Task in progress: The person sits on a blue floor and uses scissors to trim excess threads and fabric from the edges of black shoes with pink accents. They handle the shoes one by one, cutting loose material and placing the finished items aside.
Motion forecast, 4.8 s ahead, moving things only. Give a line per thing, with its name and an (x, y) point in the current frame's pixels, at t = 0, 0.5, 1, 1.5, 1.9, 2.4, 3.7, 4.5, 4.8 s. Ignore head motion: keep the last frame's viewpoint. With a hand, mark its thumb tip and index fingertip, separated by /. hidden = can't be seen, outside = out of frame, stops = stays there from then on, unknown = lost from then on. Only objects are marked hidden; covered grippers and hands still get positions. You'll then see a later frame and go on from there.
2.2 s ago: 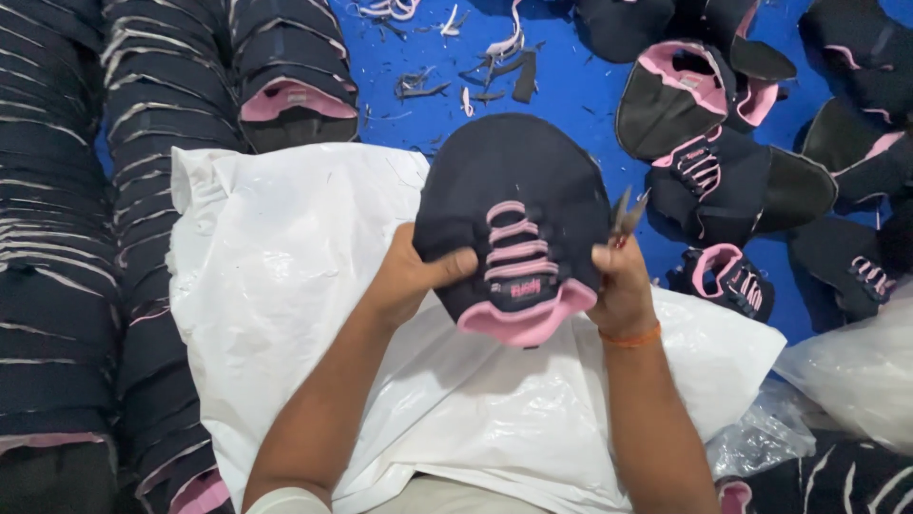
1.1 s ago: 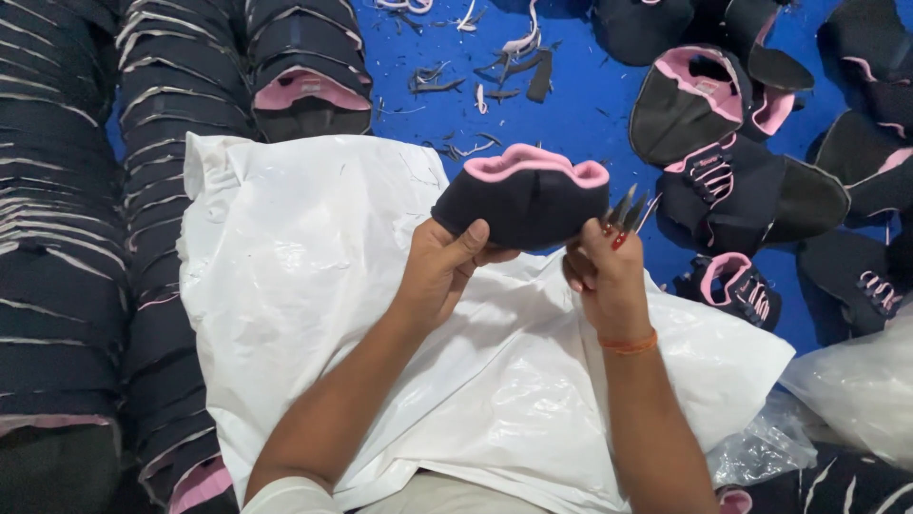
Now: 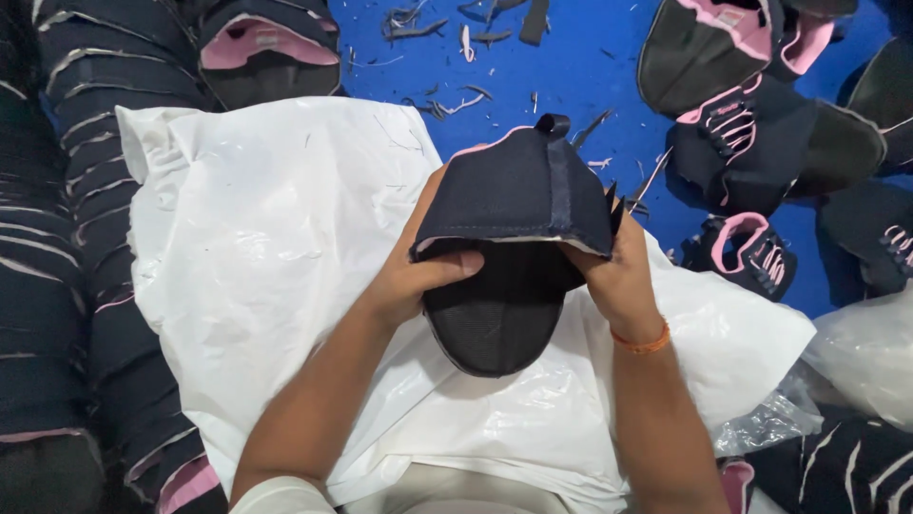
small red-handled thread scissors: (615, 211) (603, 197) (575, 203) (565, 202) (563, 199) (542, 202) (518, 223) (505, 234) (507, 240)
black shoe upper with pink laces and lining: (511, 243) (505, 228) (275, 70) (257, 34) (263, 45) (247, 56) (279, 10) (279, 10) (271, 38)
short stack of nested black shoe uppers: (267, 21) (267, 21) (267, 21) (267, 21) (267, 21) outside outside outside outside
left hand: (473, 267)/(477, 165) (467, 238)/(459, 149) (201, 47)/(189, 17) (196, 29)/outside (194, 29)/outside (325, 72)/(234, 11) outside outside (351, 75)/(306, 26)
right hand: (555, 238)/(566, 191) (544, 222)/(554, 184) (544, 199)/(553, 184) (538, 211)/(548, 194) (537, 209)/(547, 191) (523, 212)/(535, 199) (502, 227)/(513, 213) (495, 243)/(501, 223) (499, 249)/(506, 232)

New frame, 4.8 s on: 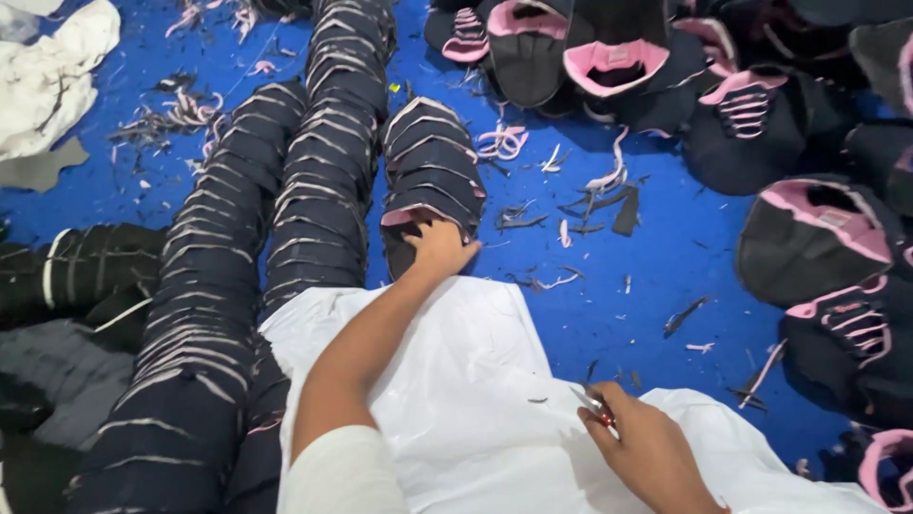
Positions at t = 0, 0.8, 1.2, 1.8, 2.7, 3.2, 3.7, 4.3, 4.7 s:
small red-handled thread scissors: (598, 408) (596, 398) (592, 390) (728, 362) (842, 366) hidden hidden (768, 361) (768, 365)
black shoe upper with pink laces and lining: (421, 228) (461, 209) stops
black shoe upper with pink laces and lining: (816, 240) (816, 240) (816, 240) (816, 240) (860, 201) (610, 332) (639, 344) stops
short stack of nested black shoe uppers: (431, 160) (474, 157) stops
left hand: (476, 246)/(449, 214) (443, 243)/(446, 238) (452, 261)/(458, 250) (540, 258)/(549, 250) (783, 235)/(794, 222) (540, 272)/(567, 259) (588, 360)/(593, 309) (594, 381)/(605, 354) (594, 368)/(604, 339)
right hand: (588, 417)/(598, 399) (582, 403)/(595, 388) (582, 399)/(595, 382) (721, 343)/(702, 331) (845, 338)/(815, 328) (629, 392)/(628, 346) (682, 364)/(698, 332) (693, 378)/(714, 309) (699, 373)/(713, 315)

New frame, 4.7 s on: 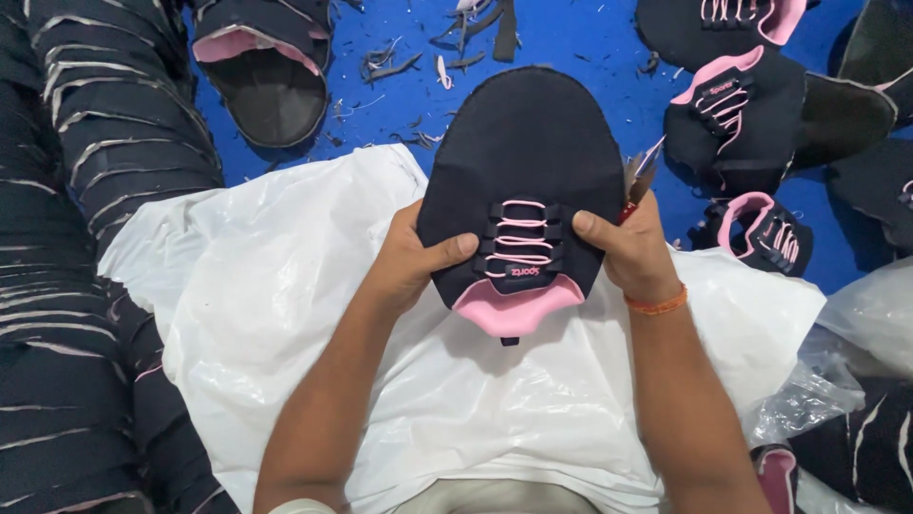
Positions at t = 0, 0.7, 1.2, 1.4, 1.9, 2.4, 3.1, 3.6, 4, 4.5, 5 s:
small red-handled thread scissors: (635, 193) (636, 191) (616, 184) (627, 181) (605, 205) (499, 237) (504, 228) (511, 226) (517, 221) (587, 208) (658, 177)
black shoe upper with pink laces and lining: (521, 203) (538, 153) (530, 160) (534, 156) (456, 147) (471, 142) (475, 132) (476, 134) (478, 131) (474, 127) (548, 176)
left hand: (473, 242)/(477, 207) (499, 223)/(461, 163) (498, 241)/(478, 169) (494, 238)/(474, 165) (457, 205)/(428, 160) (458, 210)/(436, 164) (464, 205)/(440, 156) (463, 204)/(440, 157) (469, 205)/(447, 155) (470, 208)/(445, 155) (458, 208)/(426, 145)
right hand: (575, 218)/(580, 152) (578, 192)/(583, 161) (572, 186)/(569, 161) (581, 186)/(579, 168) (596, 220)/(584, 192) (491, 252)/(507, 229) (500, 245)/(517, 221) (507, 237)/(522, 217) (504, 236)/(528, 215) (527, 214)/(567, 180) (611, 187)/(613, 190)

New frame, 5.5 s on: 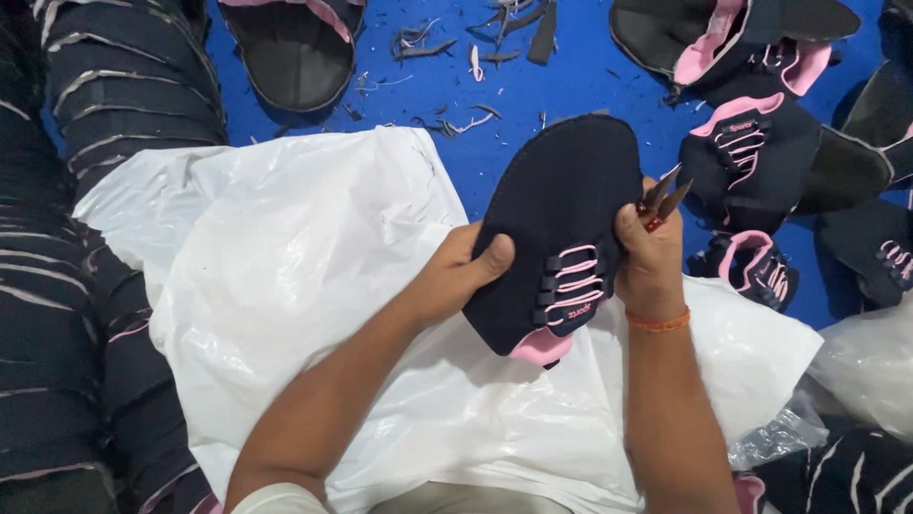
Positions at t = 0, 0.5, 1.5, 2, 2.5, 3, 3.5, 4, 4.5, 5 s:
small red-handled thread scissors: (659, 204) (660, 206) (637, 192) (664, 207) (642, 201) (641, 200) (622, 206) (646, 206) (542, 245) (511, 250)
black shoe upper with pink laces and lining: (556, 237) (556, 239) (531, 192) (499, 208) (534, 187) (534, 205) (527, 192) (541, 206) (512, 175) (514, 177)
left hand: (504, 243)/(527, 242) (479, 234)/(498, 256) (471, 183)/(490, 168) (469, 205)/(436, 184) (459, 198)/(475, 182) (479, 224)/(481, 191) (516, 228)/(512, 209) (484, 218)/(478, 227) (463, 225)/(472, 227) (455, 232)/(469, 233)
right hand: (622, 208)/(617, 186) (622, 210)/(617, 189) (623, 182)/(606, 184) (654, 182)/(643, 181) (602, 206)/(605, 188) (586, 225)/(588, 192) (579, 228)/(582, 207) (619, 213)/(597, 175) (547, 247)/(565, 224) (495, 266)/(526, 226)

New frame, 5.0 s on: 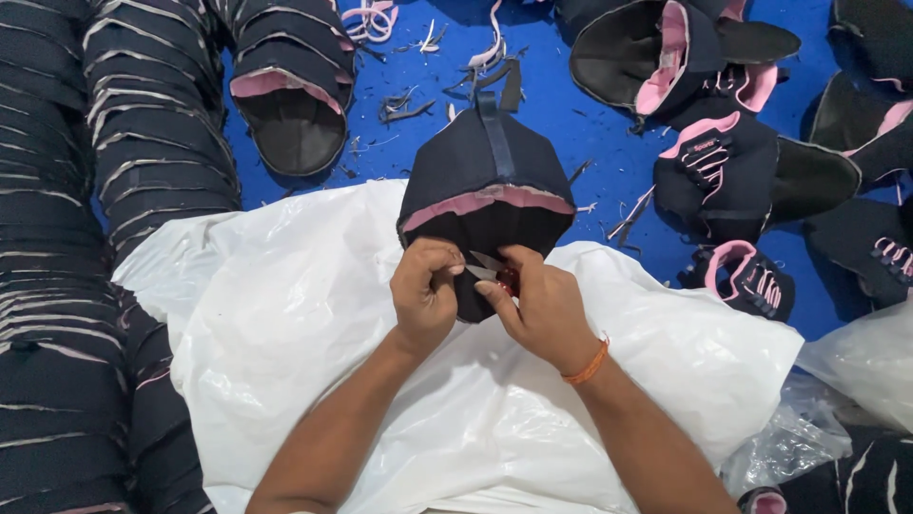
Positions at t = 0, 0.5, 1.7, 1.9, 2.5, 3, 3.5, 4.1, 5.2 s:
small red-handled thread scissors: (494, 274) (514, 243) (597, 230) (612, 228) (558, 249) (569, 236) (540, 235) (517, 263) (546, 234)
black shoe upper with pink laces and lining: (486, 211) (491, 217) (481, 213) (484, 221) (464, 236) (472, 245) (474, 270) (479, 279) (489, 282)
left hand: (442, 264)/(452, 263) (449, 271)/(461, 269) (435, 259)/(440, 260) (437, 250)/(432, 255) (513, 281)/(512, 258) (484, 261)/(480, 261) (491, 257)/(485, 251) (491, 251)/(490, 248) (442, 241)/(435, 225)
right hand: (481, 290)/(505, 252) (500, 259)/(522, 237) (537, 236)/(550, 227) (579, 232)/(590, 210) (544, 250)/(521, 232) (557, 235)/(524, 237) (520, 236)/(514, 248) (511, 265)/(532, 258) (529, 244)/(555, 235)

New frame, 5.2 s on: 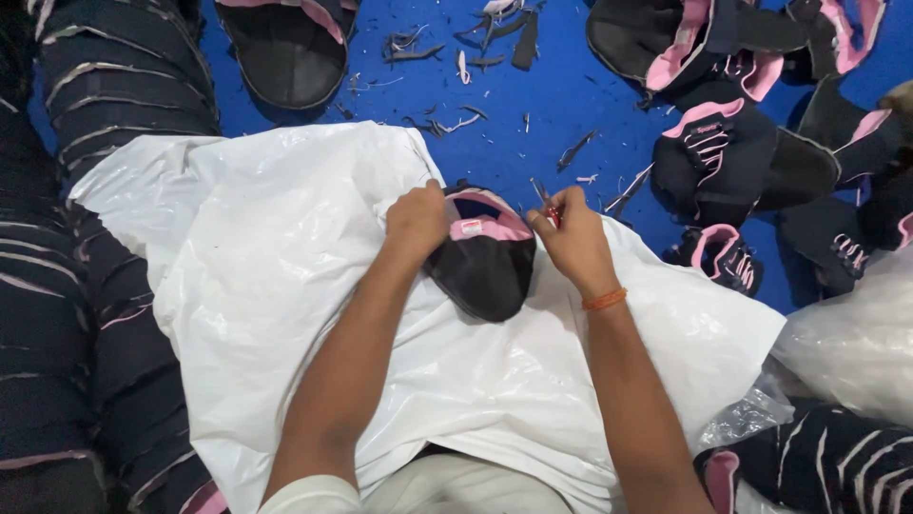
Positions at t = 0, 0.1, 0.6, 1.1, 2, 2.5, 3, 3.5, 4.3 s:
small red-handled thread scissors: (548, 207) (553, 206) (598, 211) (607, 205) (618, 201) (617, 204) (607, 222) (628, 208) (618, 215)
black shoe upper with pink laces and lining: (481, 251) (484, 243) (519, 218) (524, 211) (533, 202) (527, 207) (515, 216) (522, 211) (518, 219)
left hand: (437, 204)/(431, 187) (438, 197)/(435, 182) (467, 229)/(477, 137) (488, 211)/(495, 196) (494, 208)/(496, 181) (468, 200)/(467, 194) (487, 248)/(484, 166) (476, 217)/(478, 171) (475, 234)/(480, 185)
right hand: (530, 216)/(556, 209) (532, 213)/(558, 207) (561, 217)/(575, 191) (566, 212)/(578, 190) (582, 202)/(589, 187) (577, 209)/(583, 190) (564, 223)/(576, 198) (566, 233)/(570, 200) (562, 241)/(574, 205)

